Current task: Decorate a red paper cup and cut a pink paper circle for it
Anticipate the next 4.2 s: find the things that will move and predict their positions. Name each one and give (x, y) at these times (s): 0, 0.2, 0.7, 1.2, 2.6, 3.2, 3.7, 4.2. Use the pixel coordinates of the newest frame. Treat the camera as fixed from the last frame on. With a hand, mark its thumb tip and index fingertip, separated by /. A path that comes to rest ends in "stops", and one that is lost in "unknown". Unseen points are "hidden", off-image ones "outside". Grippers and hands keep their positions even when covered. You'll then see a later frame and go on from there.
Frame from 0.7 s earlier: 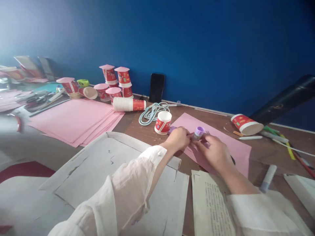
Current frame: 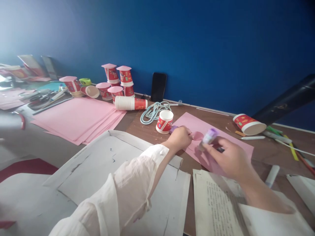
purple and white glue stick: (208, 138) (210, 137) (204, 141) (254, 132) (265, 141) stops
pink paper circle: (196, 136) (196, 135) (196, 135) (199, 135) (210, 132) (210, 128) (207, 128) (207, 129)
left hand: (192, 136)/(189, 142) (191, 135)/(190, 142) (191, 135)/(189, 142) (193, 135)/(191, 141) (201, 133)/(208, 131) (196, 130)/(192, 128) (197, 132)/(197, 136) (199, 133)/(199, 137)
right hand: (204, 143)/(206, 143) (203, 140)/(207, 139) (197, 145)/(201, 144) (257, 128)/(249, 131) (225, 127)/(217, 134) (217, 134)/(218, 141) (212, 134)/(210, 140) (212, 134)/(209, 138)

